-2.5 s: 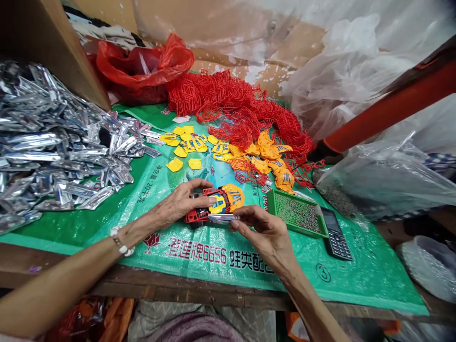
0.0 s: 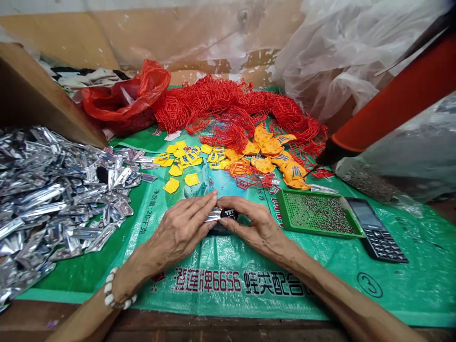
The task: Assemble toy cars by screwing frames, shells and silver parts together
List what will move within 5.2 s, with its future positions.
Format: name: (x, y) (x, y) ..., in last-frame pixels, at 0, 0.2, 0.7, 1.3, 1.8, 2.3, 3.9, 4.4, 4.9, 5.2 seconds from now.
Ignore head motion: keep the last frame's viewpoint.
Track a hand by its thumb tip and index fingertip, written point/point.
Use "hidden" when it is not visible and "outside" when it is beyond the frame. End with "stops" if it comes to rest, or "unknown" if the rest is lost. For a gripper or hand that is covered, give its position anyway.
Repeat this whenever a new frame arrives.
orange and black toy car: (217, 217) (217, 216) (215, 216) (205, 221) (204, 221) (205, 220) hidden hidden hidden (253, 231)
silver side panel: (214, 215) (214, 214) (214, 215) (206, 217) (205, 217) (205, 217) hidden hidden hidden (251, 226)
orange electric screwdriver: (403, 100) (403, 100) (403, 100) (403, 100) (403, 100) (403, 100) outside outside outside outside
left hand: (212, 223)/(222, 199) (212, 222)/(221, 200) (208, 221)/(220, 198) (203, 225)/(206, 206) (204, 228)/(209, 204) (203, 229)/(207, 210) unknown
right hand: (221, 222)/(214, 208) (222, 222)/(215, 205) (217, 227)/(210, 206) (219, 222)/(208, 209) (220, 223)/(208, 213) (219, 221)/(208, 215) (436, 67)/outside (441, 48)/(419, 33) outside/(454, 102) (403, 122)/(408, 117)

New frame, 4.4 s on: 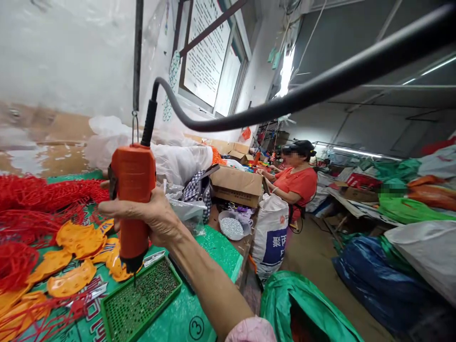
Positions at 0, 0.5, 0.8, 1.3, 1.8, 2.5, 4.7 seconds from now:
orange electric screwdriver: (134, 201) (149, 204) (148, 209) (139, 209) (136, 212) (71, 274) (120, 225)
right hand: (94, 204)/(95, 190) (101, 225)/(124, 220) (107, 237)/(120, 226) (97, 238)/(111, 227) (93, 242)/(109, 235) outside (64, 253)/(87, 237)

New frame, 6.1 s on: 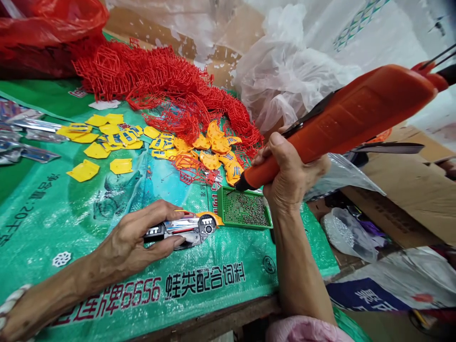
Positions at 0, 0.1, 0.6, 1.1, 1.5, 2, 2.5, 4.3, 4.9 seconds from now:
orange electric screwdriver: (335, 125) (335, 126) (333, 124) (345, 118) (335, 123) (331, 122) (327, 137) (271, 175) (322, 131)
left hand: (178, 235)/(188, 220) (177, 235)/(188, 220) (178, 235)/(188, 221) (178, 236)/(189, 221) (179, 236)/(188, 222) (180, 233)/(186, 223) (184, 233)/(187, 222) (187, 232)/(185, 223) (187, 236)/(187, 219)
right hand: (273, 134)/(277, 136) (274, 134)/(278, 135) (271, 133)/(276, 136) (276, 129)/(281, 134) (271, 133)/(275, 138) (264, 133)/(272, 138) (346, 70)/(333, 107) unknown

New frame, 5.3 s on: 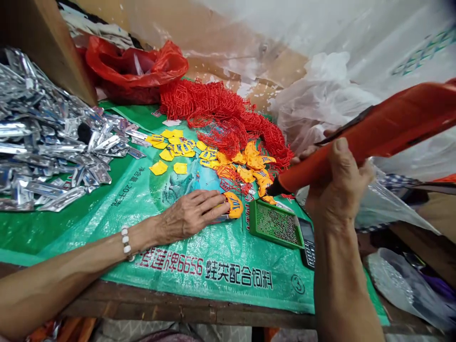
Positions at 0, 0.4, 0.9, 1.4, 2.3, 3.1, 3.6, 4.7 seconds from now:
orange and black toy car: (219, 207) (223, 210) (219, 223) (230, 226) (221, 227) (216, 228) (223, 228) (217, 226)
silver side panel: hidden hidden hidden hidden (220, 190) (217, 223) (223, 220) (219, 224)
orange electric screwdriver: (370, 138) (340, 170) stops
left hand: (217, 219)/(231, 208) (219, 221)/(226, 202) (217, 240)/(225, 207) (225, 244)/(226, 219) (221, 242)/(221, 218) (223, 239)/(226, 215) (220, 238)/(226, 213) (224, 238)/(227, 216)
right hand: (333, 139)/(330, 137) (295, 191)/(316, 180) (228, 231)/(224, 214) (142, 191)/(145, 190) (217, 186)/(215, 181) (229, 221)/(217, 216) (240, 220)/(232, 218) (233, 233)/(227, 225)

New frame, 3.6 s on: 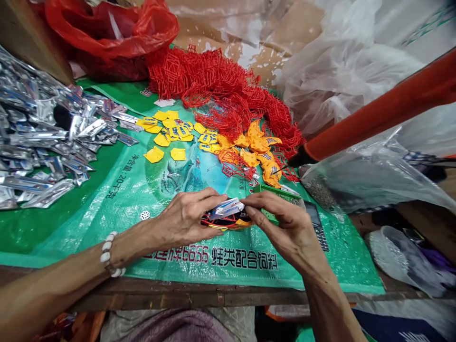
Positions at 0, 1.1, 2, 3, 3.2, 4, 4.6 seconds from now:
silver side panel: (228, 208) (224, 213) (220, 211) (218, 212) (218, 211) (222, 212) (227, 212)
left hand: (225, 226)/(230, 201) (229, 226)/(232, 203) (223, 227)/(229, 198) (229, 228)/(231, 199) (229, 229)/(231, 198) (226, 219)/(233, 210) (230, 217)/(237, 210)
right hand: (247, 208)/(238, 207) (239, 222)/(233, 214) (231, 220)/(227, 215) (235, 222)/(226, 224) (234, 220)/(226, 223) (234, 220)/(233, 215) (382, 181)/(418, 161)

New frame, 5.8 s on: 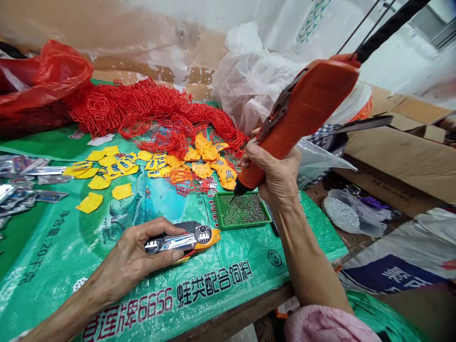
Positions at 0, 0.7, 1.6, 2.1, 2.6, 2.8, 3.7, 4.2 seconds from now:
orange electric screwdriver: (296, 119) (314, 98) (285, 127) (290, 122) (243, 171) hidden hidden (301, 122)
left hand: (185, 250)/(186, 238) (186, 250)/(193, 231) stops
right hand: (250, 142)/(257, 138) (278, 140)/(268, 117) (244, 143)/(249, 139) (245, 140)/(251, 133) unknown

